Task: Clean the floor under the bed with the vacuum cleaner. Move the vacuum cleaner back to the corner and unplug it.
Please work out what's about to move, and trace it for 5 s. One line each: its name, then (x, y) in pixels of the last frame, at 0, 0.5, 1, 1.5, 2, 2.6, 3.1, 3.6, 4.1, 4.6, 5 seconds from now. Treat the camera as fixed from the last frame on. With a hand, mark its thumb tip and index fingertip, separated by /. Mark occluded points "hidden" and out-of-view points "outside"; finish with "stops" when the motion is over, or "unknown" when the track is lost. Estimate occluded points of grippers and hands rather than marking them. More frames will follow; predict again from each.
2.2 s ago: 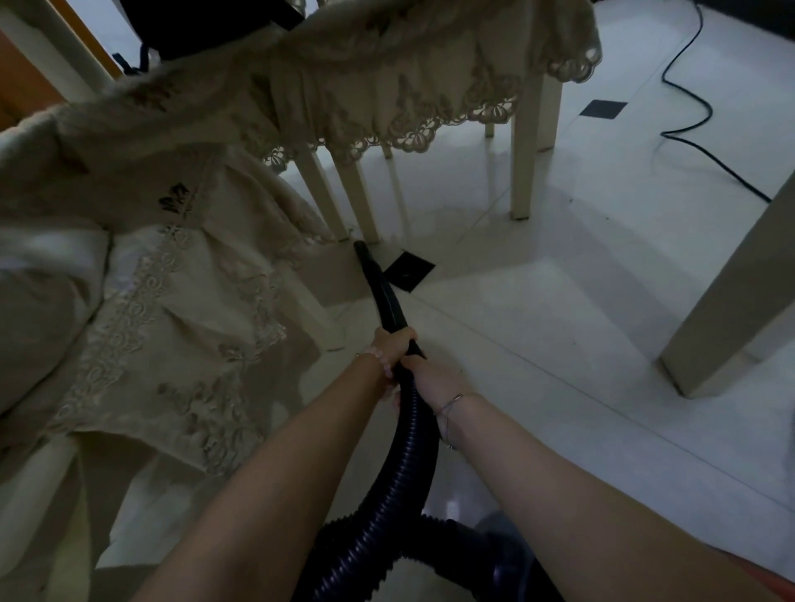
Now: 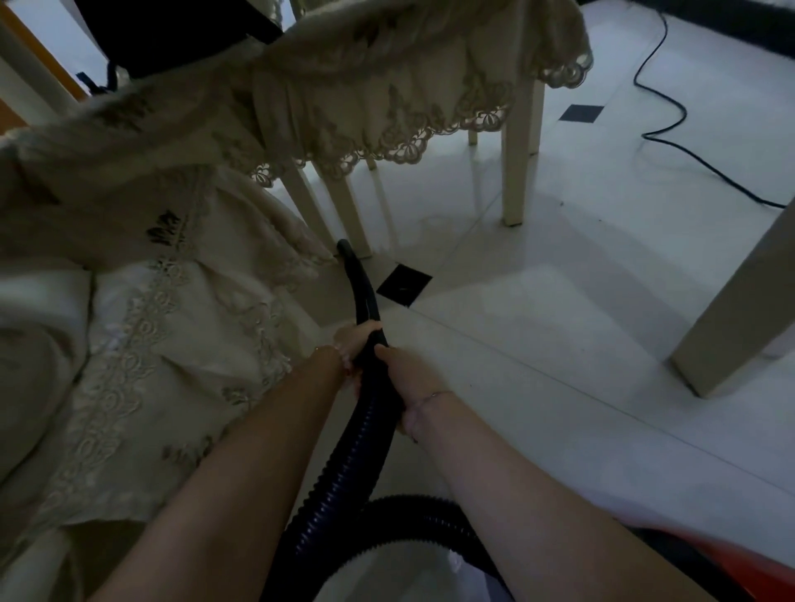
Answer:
red canister vacuum cleaner: (696, 573) (696, 573) (696, 573) (696, 573) (696, 573) (696, 573) (696, 573) outside hidden hidden hidden
black ribbed vacuum hose: (366, 434) (459, 601) hidden hidden hidden hidden hidden hidden hidden hidden hidden
right hand: (371, 348)/(357, 353) (459, 475)/(409, 490) outside unknown

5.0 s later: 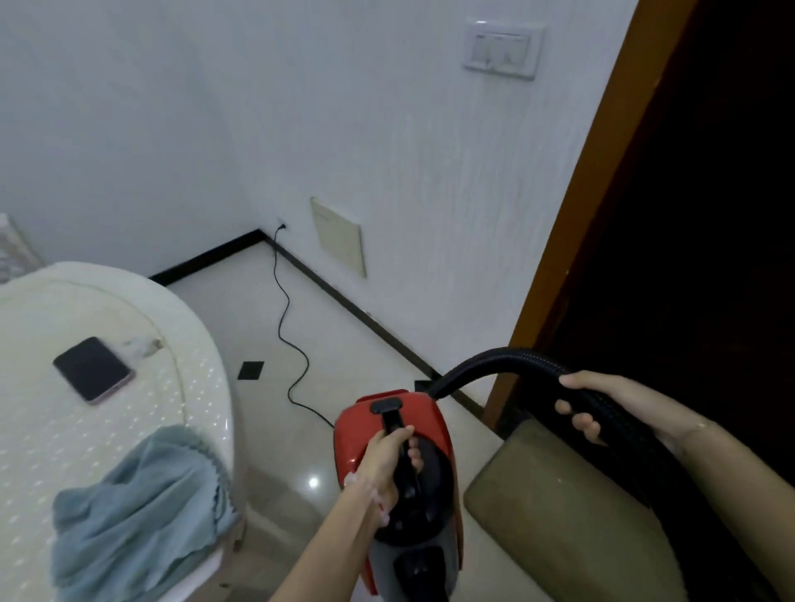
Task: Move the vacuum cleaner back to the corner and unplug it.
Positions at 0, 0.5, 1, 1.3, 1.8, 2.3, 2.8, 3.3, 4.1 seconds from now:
red canister vacuum cleaner: (400, 482) (364, 337) (300, 261) (253, 221) (204, 184) (188, 172) (205, 197) (235, 225) (234, 234)
black ribbed vacuum hose: (640, 447) (514, 243) (408, 188) (344, 154) (282, 134) (252, 127) (232, 150) (249, 186) (249, 196)
left hand: (414, 432)/(410, 434) (356, 299)/(356, 298) (294, 232)/(294, 227) (246, 195)/(245, 189) (197, 161)/(198, 158) (184, 156)/(183, 151) (208, 183)/(209, 193) (236, 217)/(236, 218) (236, 226)/(234, 228)
right hand: (555, 381)/(538, 374) (459, 212)/(454, 219) (365, 170)/(363, 177) (307, 136)/(307, 141) (251, 118)/(251, 122) (230, 116)/(230, 121) (224, 150)/(227, 152) (245, 189)/(248, 185) (244, 196)/(248, 199)

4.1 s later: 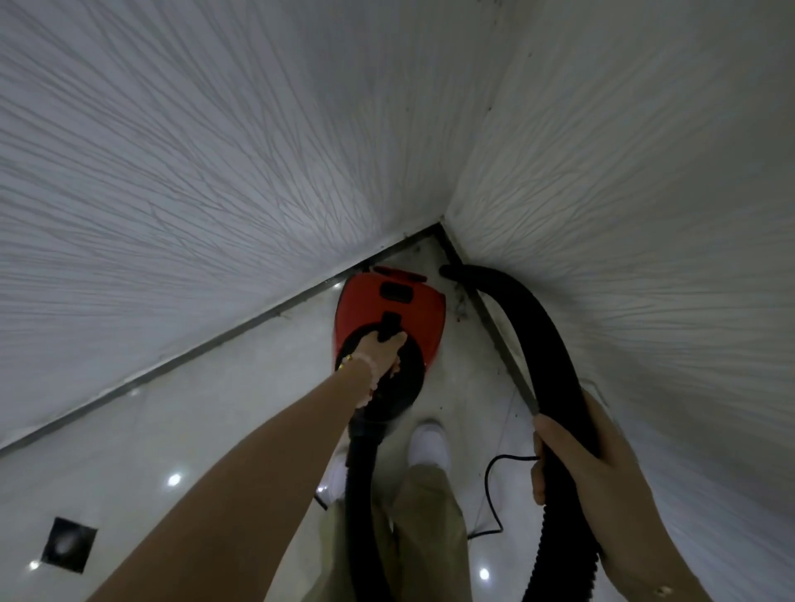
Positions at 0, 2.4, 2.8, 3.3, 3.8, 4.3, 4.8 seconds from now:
red canister vacuum cleaner: (389, 341) (368, 319) (365, 321) (366, 327) (363, 329) (367, 330) (362, 340)
black ribbed vacuum hose: (565, 428) (559, 278) (555, 288) (554, 298) (535, 274) (571, 323) (571, 323)
left hand: (401, 332)/(398, 353) (377, 298)/(401, 305) (377, 313)/(393, 321) (363, 342)/(362, 315) (383, 325)/(377, 301) (395, 310)/(390, 282) (398, 314)/(393, 293)
right hand: (534, 415)/(535, 388) (526, 285)/(545, 229) (525, 298)/(547, 245) (526, 308)/(559, 253) (503, 282)/(551, 234) (511, 417)/(529, 389) (538, 429)/(563, 428)

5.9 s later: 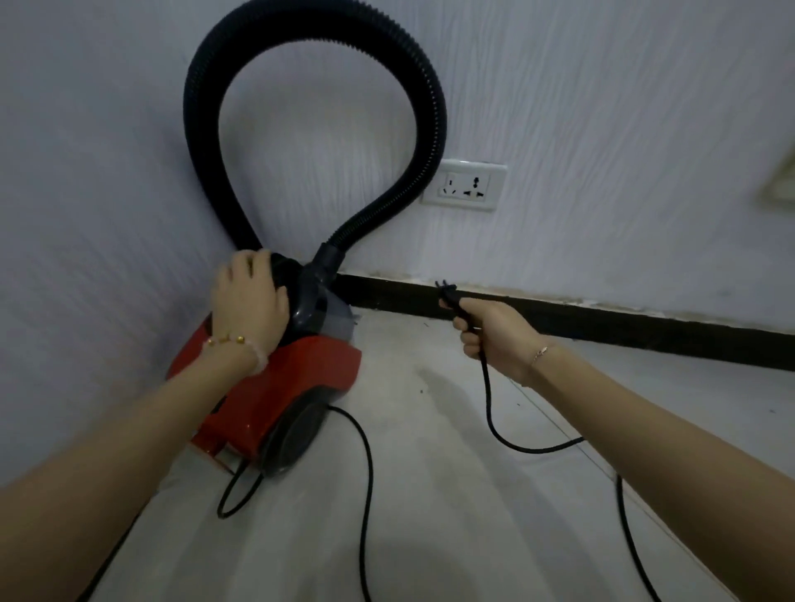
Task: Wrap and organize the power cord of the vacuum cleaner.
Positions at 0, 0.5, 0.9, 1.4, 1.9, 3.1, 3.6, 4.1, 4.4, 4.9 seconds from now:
black power cord with plug: (503, 441) (488, 453) (433, 416) (444, 365) (404, 406) (349, 488) (351, 499) (406, 432) (413, 353) (384, 361)
left hand: (281, 289)/(267, 256) (413, 409)/(401, 417) (315, 391)/(327, 406) (402, 441)/(402, 454) (390, 433)/(411, 466) (325, 372)/(332, 385) (383, 422)/(388, 419) (449, 378)/(462, 376) (461, 330)/(470, 327) (401, 343)/(412, 315)
right hand: (458, 300)/(437, 306) (454, 429)/(439, 414) (487, 429)/(487, 434) (495, 375)/(478, 394) (434, 420)/(420, 440) (452, 531)/(440, 555) (462, 504)/(453, 517) (441, 390)/(455, 374) (467, 332)/(482, 323) (455, 356)/(436, 338)

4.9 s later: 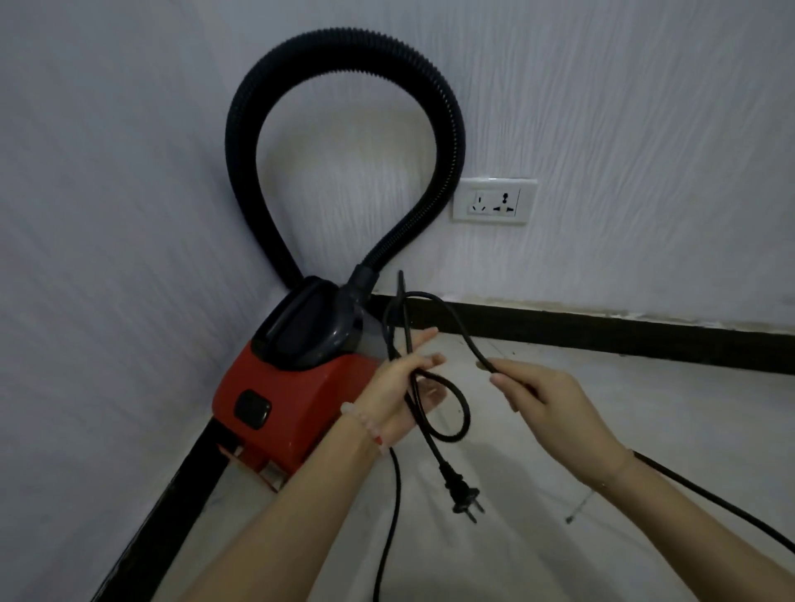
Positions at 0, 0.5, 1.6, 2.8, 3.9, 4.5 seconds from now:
black power cord with plug: (422, 372) (430, 392) (398, 406) (430, 440) (407, 446) (461, 519)
left hand: (437, 359)/(447, 331) (472, 386)/(473, 372) (408, 364)/(404, 367) (460, 423)/(457, 411) (441, 419)/(423, 430) (507, 527)/(513, 524)
right hand: (493, 371)/(473, 352) (459, 413)/(450, 433) (510, 510)/(496, 528) (497, 450)/(477, 445) (517, 523)/(508, 521) (500, 475)/(509, 471)

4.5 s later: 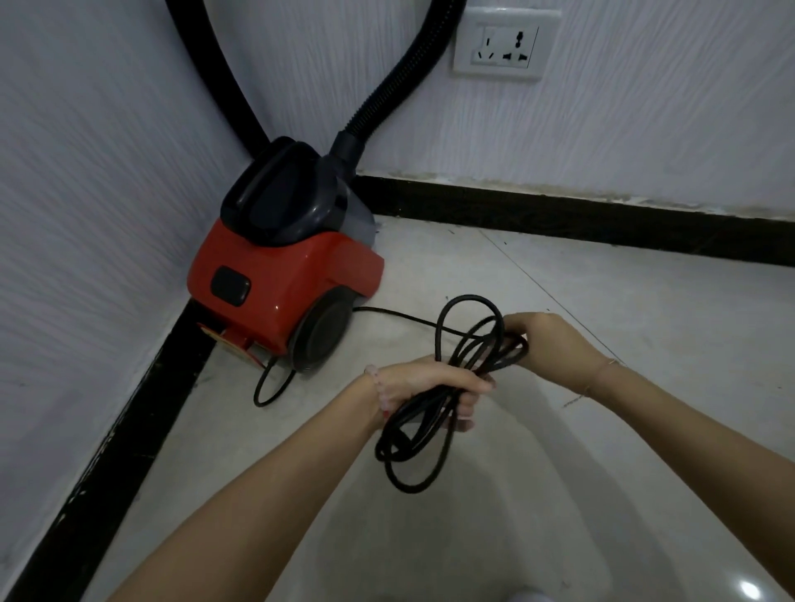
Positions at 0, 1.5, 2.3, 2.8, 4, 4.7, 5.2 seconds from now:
red canister vacuum cleaner: (286, 257) (286, 257) (273, 267) (282, 253) stops
black power cord with plug: (447, 385) (320, 414) (327, 412) (276, 456) (406, 366) (313, 400) (311, 441)
left hand: (492, 388)/(498, 386) (337, 412)/(333, 414) (341, 421)/(333, 419) (281, 448)/(281, 445) (420, 363)/(419, 355) (329, 364)/(316, 382) (321, 401)/(330, 399)
right hand: (487, 349)/(495, 346) (345, 362)/(345, 368) (241, 182)/(250, 194) (253, 165)/(260, 176) (377, 371)/(377, 353) (402, 379)/(394, 371) (362, 399)/(339, 391)

